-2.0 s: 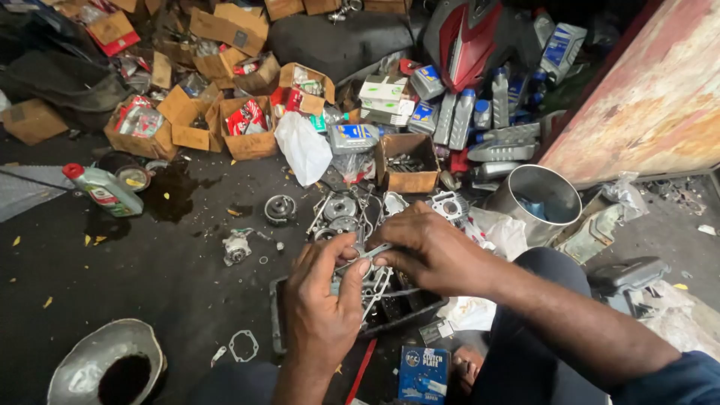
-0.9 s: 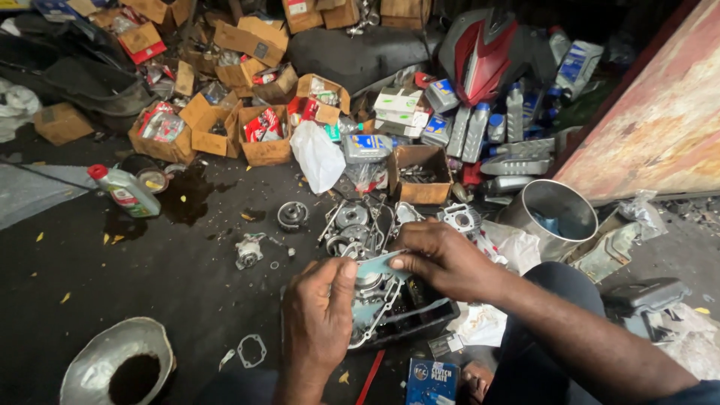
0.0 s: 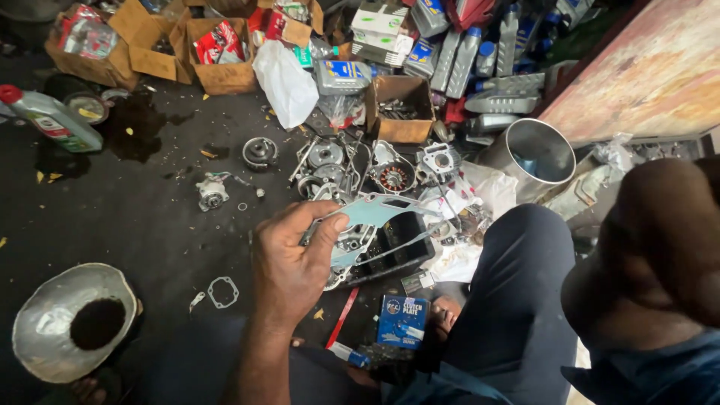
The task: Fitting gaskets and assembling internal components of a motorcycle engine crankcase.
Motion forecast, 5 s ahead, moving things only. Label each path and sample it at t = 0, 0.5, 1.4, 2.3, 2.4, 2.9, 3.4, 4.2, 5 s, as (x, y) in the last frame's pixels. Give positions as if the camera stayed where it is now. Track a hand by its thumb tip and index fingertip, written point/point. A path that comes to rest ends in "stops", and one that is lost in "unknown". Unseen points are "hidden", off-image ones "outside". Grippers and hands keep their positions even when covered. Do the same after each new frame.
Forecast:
light blue crankcase gasket: (377, 225) (353, 226) (344, 219) (327, 210) (331, 205) (324, 204) (333, 205) (323, 178) (355, 193)
left hand: (342, 215)/(336, 207) (331, 216)/(326, 205) (314, 208)/(313, 202) (275, 202)/(272, 195) (273, 201)/(273, 192) (265, 204)/(262, 194) (258, 200)/(255, 194) (233, 184)/(244, 176) (270, 216)/(283, 176)
right hand: (484, 209)/(452, 170) (366, 220)/(359, 190) (361, 212)/(360, 203) (397, 201)/(399, 194) (405, 202)/(405, 197) (405, 196)/(401, 171) (415, 176)/(407, 190) (411, 175)/(412, 162) (431, 141)/(433, 142)

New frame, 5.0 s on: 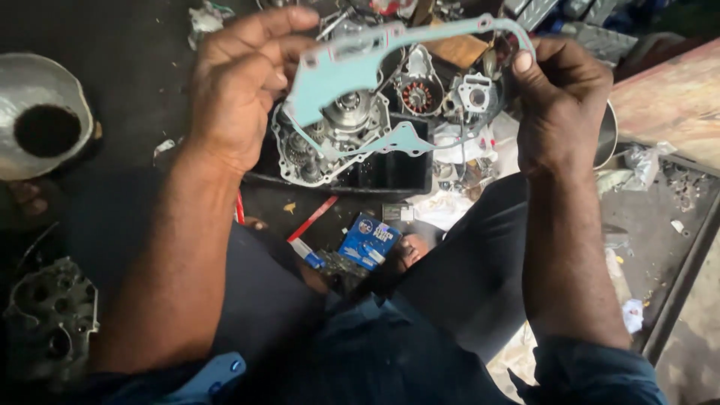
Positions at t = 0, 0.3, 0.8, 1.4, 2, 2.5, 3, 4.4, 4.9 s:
light blue crankcase gasket: (394, 85) (417, 98) (392, 141) (407, 146) (404, 148) (389, 140) (407, 162) (397, 117) (409, 104)
left hand: (277, 70)/(309, 21) (357, 114)/(351, 59) (392, 87)/(388, 82) (401, 108)/(397, 97) (389, 133)/(406, 100) unknown
right hand: (518, 55)/(519, 57) (497, 61)/(497, 80) (442, 98)/(441, 96) (429, 103)/(436, 110) (412, 132)/(427, 127) (425, 136)/(428, 133) (429, 119)/(423, 108) (416, 108)/(431, 111) (465, 96)/(462, 97)

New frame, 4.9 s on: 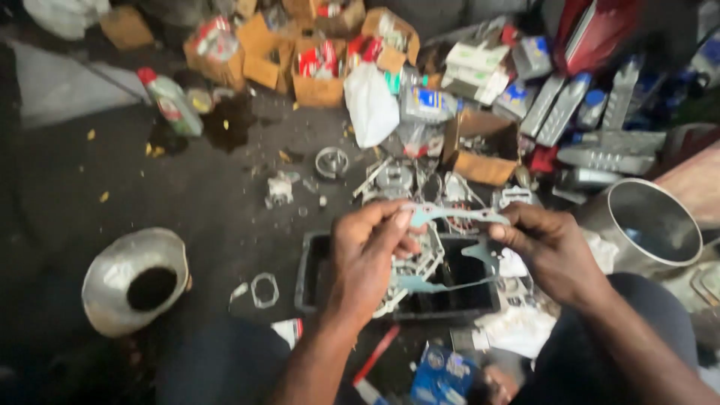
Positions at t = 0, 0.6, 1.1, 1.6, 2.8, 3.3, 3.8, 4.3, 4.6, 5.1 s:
light blue crankcase gasket: (450, 247) (446, 239) (439, 230) (458, 261) (435, 244) (444, 218) (414, 182) (415, 226) (413, 220) (390, 240)
left hand: (403, 215)/(413, 205) (394, 213)/(407, 201) (374, 213)/(393, 191) (449, 235)/(444, 232) (411, 236)/(410, 231) (401, 226)/(406, 218) (350, 181)/(356, 183) (363, 203)/(367, 200) (360, 218)/(367, 204) (339, 222)/(338, 211)
right hand: (493, 235)/(491, 234) (490, 219)/(480, 222) (484, 219)/(484, 217) (460, 247)/(474, 242) (461, 230)/(457, 227) (542, 207)/(478, 193) (470, 193)/(453, 202) (443, 255)/(453, 223) (481, 230)/(450, 235) (418, 267)/(422, 275)

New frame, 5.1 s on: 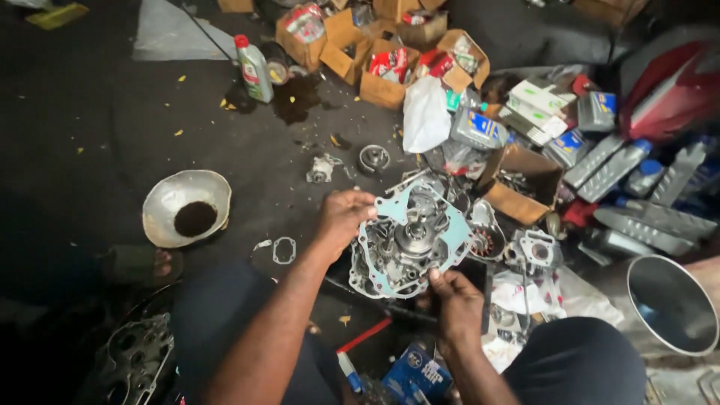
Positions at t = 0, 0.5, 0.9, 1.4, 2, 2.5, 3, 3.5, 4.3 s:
light blue crankcase gasket: (414, 239) (398, 251) (395, 250) (395, 241) (393, 250) stops
left hand: (373, 210)/(374, 200) (355, 234)/(359, 221) (356, 233)/(356, 221) (346, 239)/(342, 228) (341, 230)/(344, 228) (343, 229)/(345, 226) (344, 235)/(345, 227) (344, 227)/(348, 221) (344, 235)/(347, 225)
right hand: (433, 271)/(435, 279) (403, 280)/(407, 286) (400, 282)/(400, 288) (459, 233)/(459, 235) (441, 255)/(447, 250) (451, 256)/(452, 250) (445, 258)/(441, 249) (447, 257)/(445, 238) (441, 257)/(442, 252)

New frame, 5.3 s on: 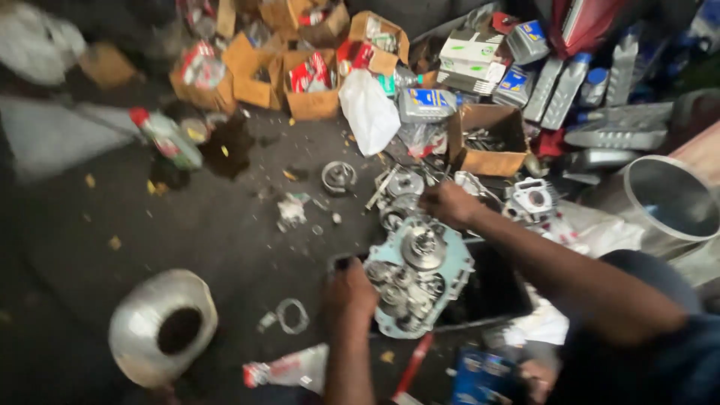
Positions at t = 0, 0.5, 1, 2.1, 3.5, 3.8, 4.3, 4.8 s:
small blue and white sealant tube: hidden hidden hidden hidden (468, 332) (467, 333) (443, 318) (393, 308)
left hand: (362, 282)/(358, 269) (360, 294)/(355, 278) (379, 320)/(365, 298) (413, 372)/(402, 353) (478, 335)/(478, 329) (468, 336)/(467, 335) (445, 323)/(443, 317) (399, 304)/(408, 295)
right hand: (423, 207)/(422, 205) (413, 213)/(411, 218) (477, 273)/(470, 242) (490, 351)/(465, 322) (486, 354)/(473, 341) (499, 346)/(474, 320) (505, 313)/(481, 276) (498, 313)/(466, 291)

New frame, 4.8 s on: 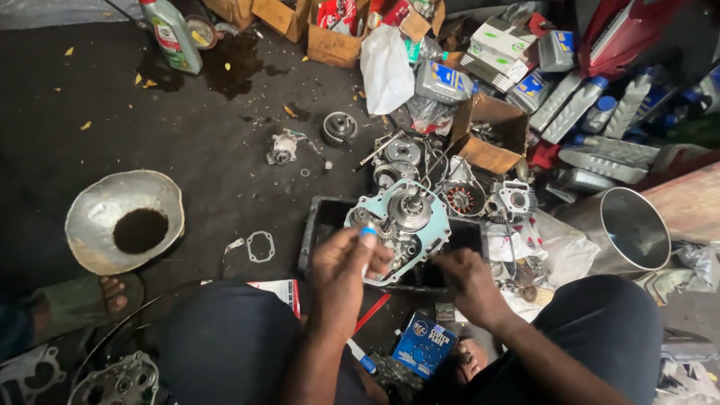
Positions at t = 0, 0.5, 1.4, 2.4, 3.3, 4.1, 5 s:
small blue and white sealant tube: (367, 240) (344, 243) (383, 258) (331, 228) (338, 195) (344, 196) (341, 190)
left hand: (375, 236)/(384, 233) (345, 239)/(355, 223) (383, 257)/(385, 254) (331, 231)/(336, 226) (342, 199)/(344, 197) (341, 196)/(336, 192) (341, 191)/(340, 192)
right hand: (452, 284)/(430, 258) (456, 288)/(441, 248) (424, 311)/(410, 258) (371, 318)/(351, 274) (470, 251)/(447, 222) (430, 190)/(399, 180) (405, 202)/(374, 182)

